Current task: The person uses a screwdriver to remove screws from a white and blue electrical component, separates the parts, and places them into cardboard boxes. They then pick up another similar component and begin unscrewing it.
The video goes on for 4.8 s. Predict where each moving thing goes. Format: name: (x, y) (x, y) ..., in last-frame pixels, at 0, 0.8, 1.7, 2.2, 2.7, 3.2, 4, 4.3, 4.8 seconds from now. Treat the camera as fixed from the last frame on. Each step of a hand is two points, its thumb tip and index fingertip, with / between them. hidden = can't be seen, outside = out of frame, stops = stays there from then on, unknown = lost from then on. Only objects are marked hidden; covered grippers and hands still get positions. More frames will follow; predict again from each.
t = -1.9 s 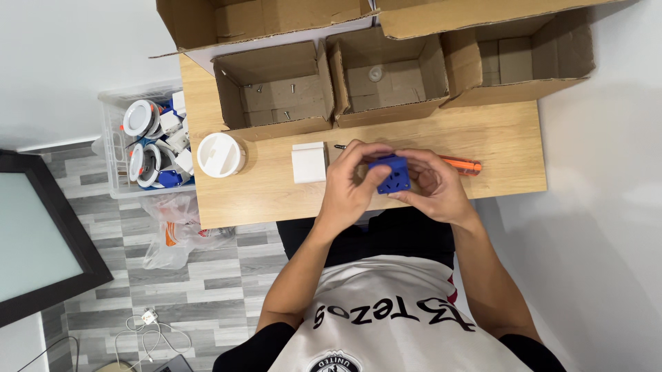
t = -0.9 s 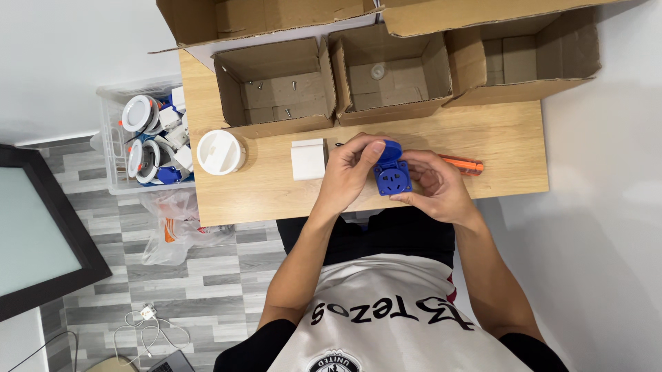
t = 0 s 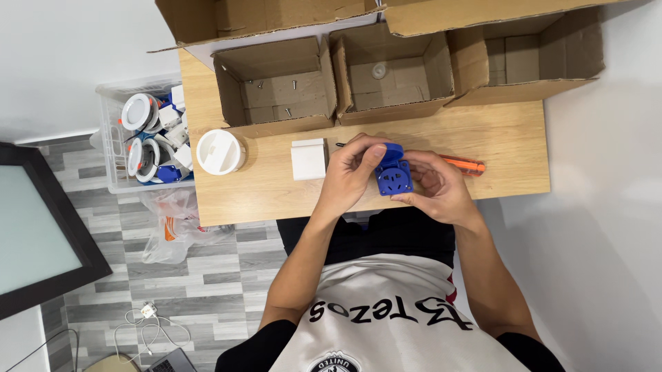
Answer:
blue socket with flip lid: (393, 175) (393, 177) (397, 176) (400, 175) (398, 172) (400, 175) (391, 170) (391, 171) (385, 157)
left hand: (384, 144)/(397, 141) (391, 155)/(396, 151) (407, 182)/(402, 154) (410, 203)/(398, 149) (408, 188)/(404, 156) (407, 202)/(394, 153) (398, 190)/(385, 166) (400, 190)/(390, 155) (390, 178)/(393, 139)
right hand: (393, 199)/(401, 153) (395, 202)/(403, 155) (399, 203)/(406, 151) (400, 202)/(407, 148) (405, 202)/(407, 149) (404, 193)/(403, 183) (397, 194)/(396, 196) (399, 193)/(397, 199) (400, 196)/(395, 184)

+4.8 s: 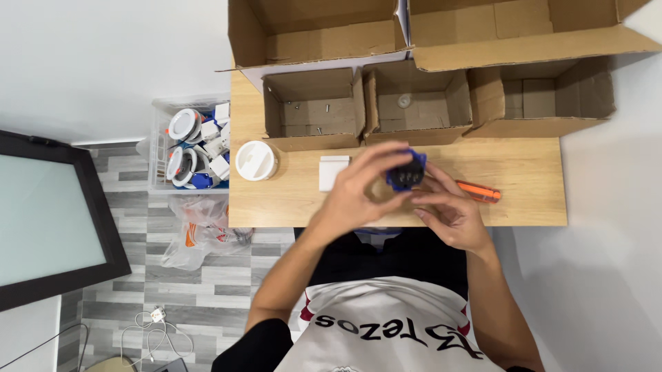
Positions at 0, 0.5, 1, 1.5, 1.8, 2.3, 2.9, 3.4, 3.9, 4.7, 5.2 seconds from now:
blue socket with flip lid: (405, 172) (371, 16) hidden hidden hidden hidden hidden hidden hidden hidden hidden
empty white socket housing: (331, 172) (331, 172) (331, 172) (343, 182) (388, 202) (398, 195) (391, 189) (398, 201) stops
left hand: (409, 192)/(414, 155) (388, 44)/outside (361, 157)/(360, 130) (362, 197)/(340, 160) (395, 233)/(372, 186) (397, 216)/(382, 165) (397, 213)/(379, 182) (401, 227)/(384, 171) (396, 221)/(389, 179) (398, 231)/(387, 175) (396, 225)/(389, 178)
right hand: (417, 213)/(413, 201) (411, 214)/(406, 202) (407, 214)/(401, 203) (405, 208)/(399, 198) (415, 210)/(408, 183) (406, 217)/(416, 175) (407, 216)/(414, 172) (403, 229)/(417, 176) (401, 226)/(409, 175) (408, 218)/(412, 179) (405, 223)/(409, 177)

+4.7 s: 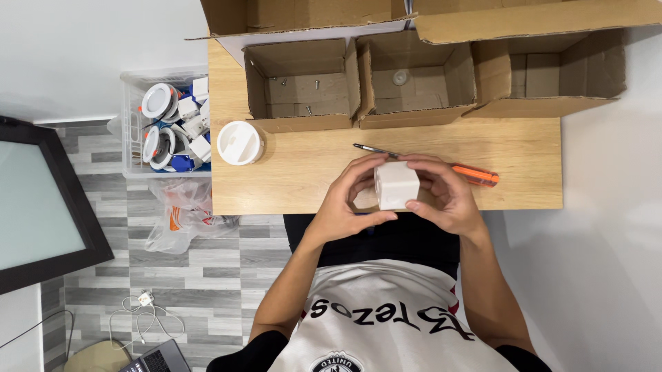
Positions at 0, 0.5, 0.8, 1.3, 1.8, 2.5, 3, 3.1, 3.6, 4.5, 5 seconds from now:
empty white socket housing: (396, 186) (393, 186) (392, 188) (393, 185) (393, 185) (420, 153) outside outside (438, 6) stops
left hand: (396, 219)/(384, 160) (394, 213)/(386, 163) (394, 216)/(387, 170) (394, 212)/(382, 161) (394, 211)/(382, 161) (394, 211)/(379, 157) (393, 212)/(392, 176) (393, 211)/(392, 177) (389, 211)/(389, 183) (192, 129)/(177, 116) (214, 152)/(205, 129)
right hand: (406, 205)/(410, 163) (402, 210)/(407, 161) (404, 200)/(408, 158) (402, 204)/(410, 161) (397, 205)/(408, 159) (421, 180)/(442, 121) outside outside (409, 155)/(415, 140) (353, 193)/(351, 184) (359, 186)/(356, 179)

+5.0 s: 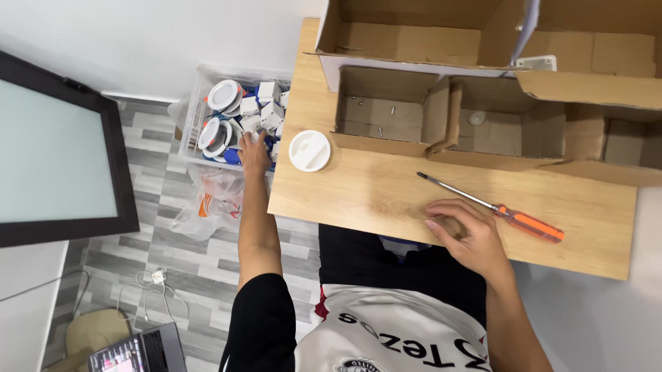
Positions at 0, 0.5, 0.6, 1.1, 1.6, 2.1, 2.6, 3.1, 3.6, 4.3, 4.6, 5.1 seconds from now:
white and blue socket assembly: hidden (252, 144) (242, 141) (305, 202) (441, 228) (441, 221) (443, 222) stops
small round translucent grommet: hidden hidden hidden hidden (431, 240) (431, 230) (435, 229) (434, 230) (434, 230) (436, 230) (436, 230) (459, 197)
left hand: (267, 154)/(265, 132) (258, 146)/(244, 127) (248, 141)/(227, 128) (287, 208)/(288, 172) (432, 224)/(437, 201) (442, 239)/(449, 220) (456, 249)/(443, 214) (449, 248)/(444, 222) (453, 249)/(447, 213) (449, 247)/(431, 226) (448, 242)/(452, 217) (461, 227)/(465, 205)
right hand: (428, 220)/(427, 212) (432, 221)/(431, 213) (432, 222)/(430, 215) (427, 234)/(430, 214) (423, 248)/(445, 199) (424, 240)/(444, 196) (426, 239)/(448, 195) stops

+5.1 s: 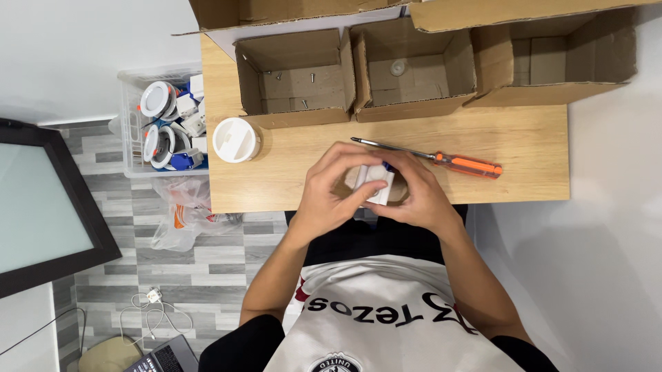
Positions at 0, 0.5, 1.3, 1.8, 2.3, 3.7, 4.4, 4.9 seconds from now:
white and blue socket assembly: (374, 182) (376, 181) (376, 182) (360, 171) stops
small round translucent grommet: (383, 152) (395, 100) (382, 102) (374, 103) hidden hidden hidden hidden
orange-handled screwdriver: (433, 157) (433, 157) (433, 157) (434, 157) (496, 178) (468, 191) stops
left hand: (383, 183)/(380, 159) (402, 115)/(392, 109) (395, 205)/(381, 174) (354, 190)/(346, 156) (364, 187)/(366, 159) (382, 190)/(369, 161) stops
right hand: (366, 199)/(376, 156) (365, 203)/(375, 153) (410, 202)/(434, 155) (453, 175)/(466, 155) (545, 188)/(557, 181) (508, 199)/(517, 193) (507, 194)/(507, 185) (503, 198)/(497, 177)

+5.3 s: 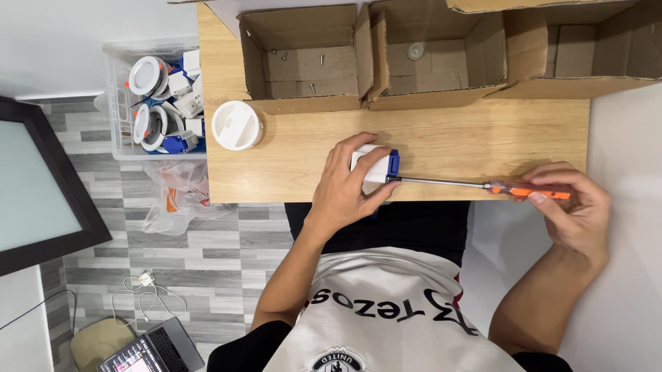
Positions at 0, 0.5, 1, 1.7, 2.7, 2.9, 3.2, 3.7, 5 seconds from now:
orange-handled screwdriver: (485, 186) (484, 188) (488, 185) (489, 184) (490, 184) (493, 189) (510, 188) (502, 185) (515, 175)
small metal screw: hidden hidden hidden (392, 178) (393, 177) (392, 177) (402, 175) (408, 178) (294, 62)
left hand: (399, 182)/(388, 148) (399, 181)/(388, 148) (400, 181)/(388, 149) (386, 182)/(387, 148) (389, 181)/(387, 148) (391, 180)/(387, 149) (392, 185)/(388, 148) (403, 183)/(410, 178) (389, 187)/(388, 148)
right hand: (530, 193)/(537, 182) (533, 180)/(516, 178) (523, 203)/(547, 188) (522, 199)/(543, 195) (537, 194)/(540, 167) (540, 189)/(538, 184) (559, 195)/(564, 188) (552, 193)/(556, 185) (578, 188)/(576, 179)

